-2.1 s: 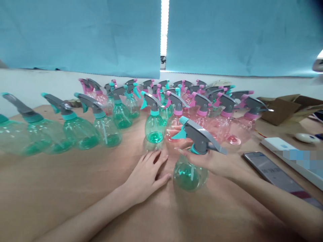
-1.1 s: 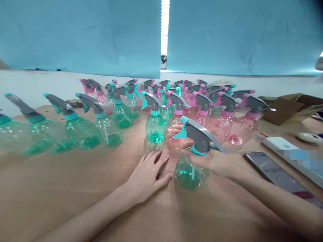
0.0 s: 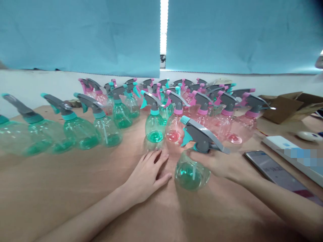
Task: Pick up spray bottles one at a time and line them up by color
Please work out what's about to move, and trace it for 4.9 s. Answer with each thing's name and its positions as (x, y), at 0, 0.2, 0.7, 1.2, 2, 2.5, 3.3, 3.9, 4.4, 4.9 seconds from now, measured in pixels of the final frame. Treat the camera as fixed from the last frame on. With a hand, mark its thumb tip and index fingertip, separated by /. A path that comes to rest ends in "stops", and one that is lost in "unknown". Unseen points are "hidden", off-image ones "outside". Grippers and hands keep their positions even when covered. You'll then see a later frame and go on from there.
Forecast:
right hand: (190, 149)/(179, 146) (190, 152)/(178, 147) (187, 150)/(185, 155) (188, 151)/(186, 154) (187, 152)/(178, 153) (192, 154)/(166, 139) (194, 150)/(184, 150) (188, 148)/(173, 137) stops

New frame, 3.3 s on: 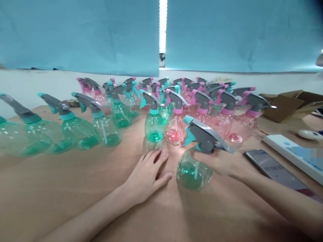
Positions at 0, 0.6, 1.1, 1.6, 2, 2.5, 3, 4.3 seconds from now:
green spray bottle: (197, 161) (195, 159) (195, 159) (195, 160) (195, 159) (195, 160) (197, 160) (133, 155)
left hand: (170, 175)/(169, 157) (170, 174)/(169, 156) (170, 175)/(169, 157) (171, 174)/(170, 157) (171, 174)/(169, 157) (171, 174)/(169, 157) (170, 174)/(169, 156) (142, 163)/(134, 142)
right hand: (194, 150)/(184, 149) (188, 148)/(172, 137) (188, 147)/(171, 135) (187, 146)/(170, 136) (187, 146)/(172, 138) (188, 147)/(181, 147) (192, 147)/(184, 144) (106, 149)/(122, 142)

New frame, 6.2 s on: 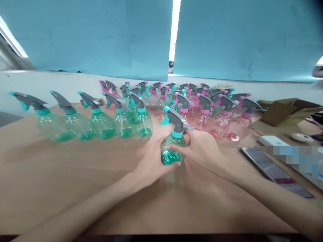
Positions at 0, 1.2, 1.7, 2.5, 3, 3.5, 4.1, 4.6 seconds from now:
green spray bottle: (174, 143) hidden hidden (201, 142) stops
left hand: (179, 162)/(172, 135) (187, 173)/(180, 144) (180, 164)/(176, 146) (177, 159)/(175, 146) stops

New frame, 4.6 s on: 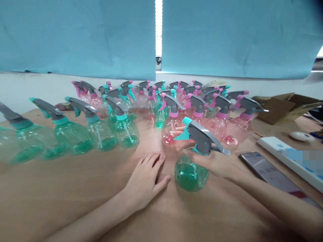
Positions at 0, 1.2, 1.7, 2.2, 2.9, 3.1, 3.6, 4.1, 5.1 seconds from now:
right hand: (187, 150)/(184, 151) (186, 149)/(183, 151) (190, 152)/(186, 154) (188, 150)/(180, 150) (187, 150)/(182, 152) (185, 151)/(182, 154) (186, 151)/(181, 151) (187, 149)/(184, 152) (186, 152)/(179, 155)

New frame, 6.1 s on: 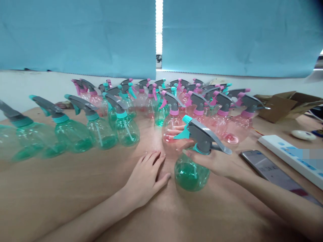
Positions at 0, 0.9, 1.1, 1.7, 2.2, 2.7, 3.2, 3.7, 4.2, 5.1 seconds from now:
green spray bottle: (195, 162) (198, 163) (198, 163) (194, 161) (193, 164) (154, 140) (148, 127) (149, 125) (149, 122) (149, 122)
pink spray bottle: (173, 121) (173, 121) (173, 121) (173, 121) (173, 121) (173, 121) (173, 121) (173, 121) (171, 123) (179, 147)
left hand: (168, 174)/(166, 157) (168, 174)/(167, 157) (168, 174)/(166, 156) (169, 174)/(166, 157) (162, 176)/(161, 160) (141, 179)/(142, 163) (140, 179)/(143, 164) (140, 179)/(142, 164) (141, 178)/(144, 164) (180, 170)/(169, 141)
right hand: (186, 149)/(176, 152) (192, 151)/(190, 155) (189, 151)/(185, 155) (179, 152)/(183, 151) (194, 166)/(200, 155) (150, 140)/(153, 132) (145, 124)/(147, 115) (148, 125)/(154, 113) (175, 124)/(179, 117) (176, 153)/(183, 138)

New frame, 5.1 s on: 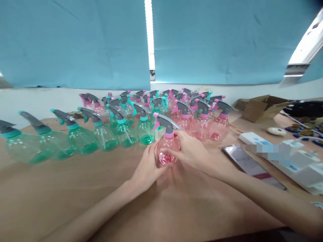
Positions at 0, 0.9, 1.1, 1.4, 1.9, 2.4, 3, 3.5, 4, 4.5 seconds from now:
pink spray bottle: (168, 144) (185, 159) (185, 155) (186, 149) (184, 149) (183, 145) (183, 147) stops
left hand: (170, 162)/(161, 140) (191, 187)/(182, 152) (187, 182)/(179, 152) (172, 175)/(170, 152) (169, 170)/(170, 154) (168, 168)/(170, 155) (169, 169)/(169, 156) stops
right hand: (165, 148)/(171, 137) (178, 150)/(173, 141) (182, 148)/(174, 138) (182, 143)/(173, 132) (183, 144)/(190, 146) (182, 142)/(175, 138) (174, 141)/(173, 139) (176, 142)/(175, 141) (176, 141)/(176, 139) (176, 143)/(174, 145)

